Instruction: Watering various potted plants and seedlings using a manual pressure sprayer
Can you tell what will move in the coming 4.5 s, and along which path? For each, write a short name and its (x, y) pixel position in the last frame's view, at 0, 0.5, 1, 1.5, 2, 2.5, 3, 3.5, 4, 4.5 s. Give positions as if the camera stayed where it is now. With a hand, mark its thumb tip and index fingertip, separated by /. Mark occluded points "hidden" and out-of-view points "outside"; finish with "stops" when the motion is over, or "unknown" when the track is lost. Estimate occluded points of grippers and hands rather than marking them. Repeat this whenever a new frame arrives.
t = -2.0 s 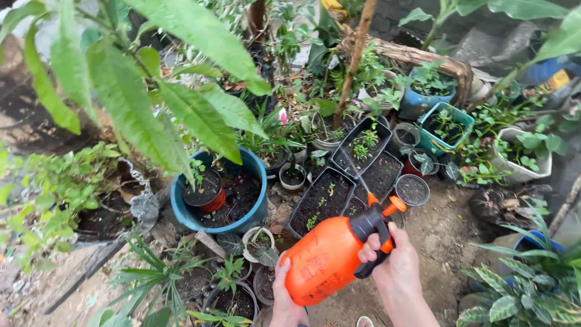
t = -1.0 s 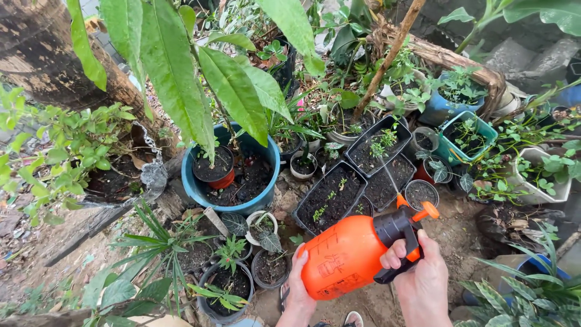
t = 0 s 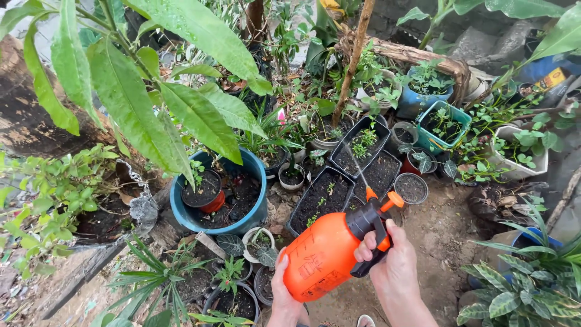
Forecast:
orange pressure sprayer: (326, 254) (299, 266) (271, 282) (262, 291) (275, 280) (285, 280) (335, 283) (372, 308) (403, 322) outside
left hand: (286, 259)/(285, 250) (263, 272)/(275, 259) (241, 284)/(254, 270) (232, 294)/(239, 287) (242, 278)/(265, 266) (258, 273)/(290, 254) (301, 284)/(328, 266) (332, 305)/(356, 286) (372, 324)/(397, 298) outside/(442, 303)
right hand: (388, 220)/(383, 236) (350, 226)/(346, 235) (310, 237)/(308, 243) (303, 249)/(298, 251) (320, 237)/(314, 243) (327, 238)/(319, 241) (382, 247)/(369, 239) (423, 268)/(412, 267) (442, 275)/(430, 272) (477, 283)/(469, 288)

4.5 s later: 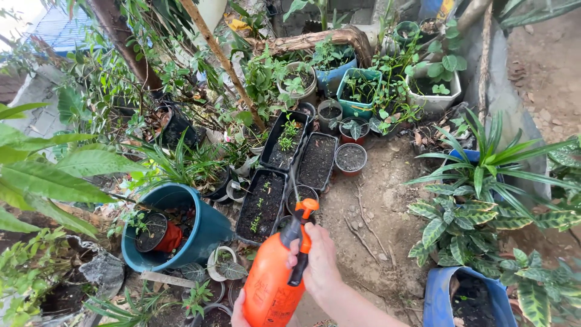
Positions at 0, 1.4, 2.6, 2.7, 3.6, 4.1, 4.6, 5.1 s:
orange pressure sprayer: (275, 277) (331, 253) (303, 282) (306, 281) (329, 259) (349, 275) (351, 273) (343, 275)
left hand: (242, 290)/(280, 254) (296, 270)/(295, 264) (275, 301)/(279, 292) (278, 300)/(279, 294) (292, 276)/(290, 268) (310, 285)/(307, 281) (312, 283)/(307, 278) (304, 285)/(302, 279)
right hand: (309, 225)/(308, 232) (373, 197)/(374, 213) (337, 220)/(338, 232) (340, 219)/(340, 228) (381, 205)/(384, 224) (401, 226)/(399, 239) (408, 227)/(407, 240) (399, 228)/(399, 241)

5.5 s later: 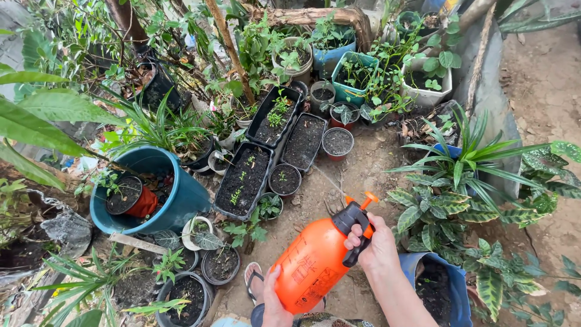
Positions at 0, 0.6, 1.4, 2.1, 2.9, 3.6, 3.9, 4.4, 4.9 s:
orange pressure sprayer: (312, 260) (325, 250) (323, 256) (324, 254) (327, 249) (283, 272) (273, 281) (261, 294) (275, 260)
left hand: (277, 268)/(275, 265) (286, 258)/(283, 253) (284, 265)/(282, 261) (285, 262)/(282, 259) (287, 257)/(285, 252) (250, 290)/(253, 280) (241, 303)/(239, 297) (227, 324)/(225, 323) (246, 287)/(243, 282)
right hand: (367, 215)/(370, 225) (385, 208)/(381, 221) (379, 210)/(378, 220) (382, 207)/(381, 220) (391, 206)/(387, 221) (324, 207)/(325, 220) (309, 213)/(310, 224) (290, 220)/(294, 228) (307, 197)/(310, 213)

